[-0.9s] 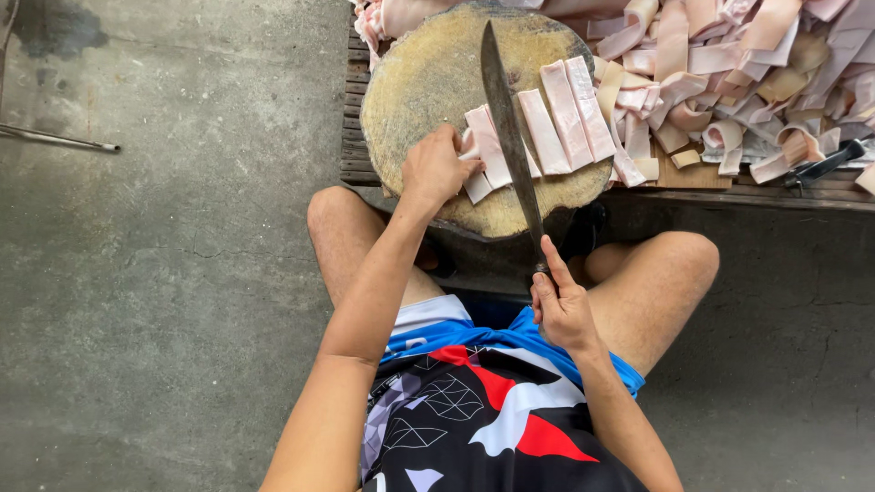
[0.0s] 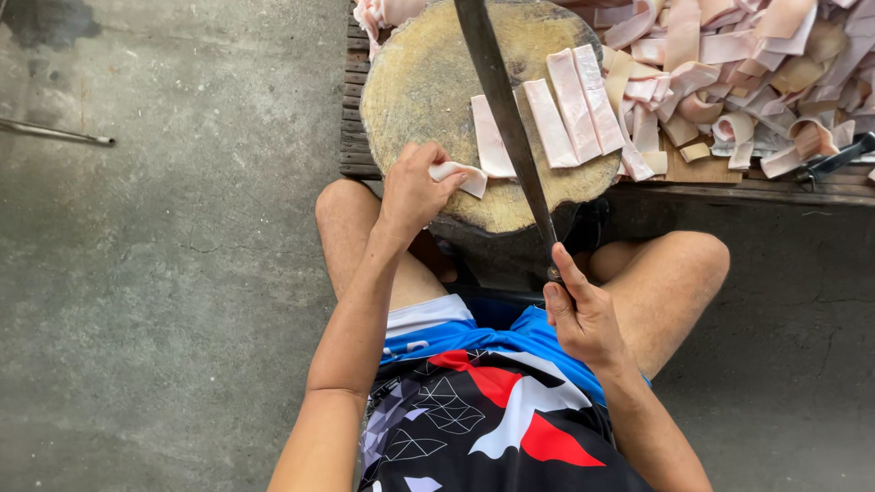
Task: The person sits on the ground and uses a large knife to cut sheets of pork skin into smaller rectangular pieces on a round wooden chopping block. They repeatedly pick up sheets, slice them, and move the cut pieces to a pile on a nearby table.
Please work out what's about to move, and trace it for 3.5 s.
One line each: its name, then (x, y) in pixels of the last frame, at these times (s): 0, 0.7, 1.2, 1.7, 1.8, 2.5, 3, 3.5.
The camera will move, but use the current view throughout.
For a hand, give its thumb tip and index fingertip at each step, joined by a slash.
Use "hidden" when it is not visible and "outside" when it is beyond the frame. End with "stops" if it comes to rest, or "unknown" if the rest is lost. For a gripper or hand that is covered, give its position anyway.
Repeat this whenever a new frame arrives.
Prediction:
large knife: (511, 130) (598, 143) (539, 172) (535, 145) (504, 156) (671, 149) (663, 186) (594, 189)
bunch of pork skin strips: (550, 116) (550, 116) (550, 116) (550, 116) (550, 116) (604, 129) (586, 173) (557, 178)
small pork skin scrap: (459, 176) (477, 160) (488, 149) (484, 175) (486, 180) hidden hidden hidden
left hand: (464, 176)/(446, 165) (481, 162)/(503, 150) (499, 159)/(484, 134) (473, 181)/(474, 171) (472, 184)/(471, 170) (583, 184)/(631, 93) (546, 212)/(622, 145) (527, 188)/(568, 151)
right hand: (546, 291)/(557, 245) (589, 285)/(612, 243) (554, 302)/(566, 259) (553, 304)/(566, 263) (538, 298)/(544, 260) (630, 287)/(666, 244) (638, 279)/(658, 242) (598, 264)/(580, 258)

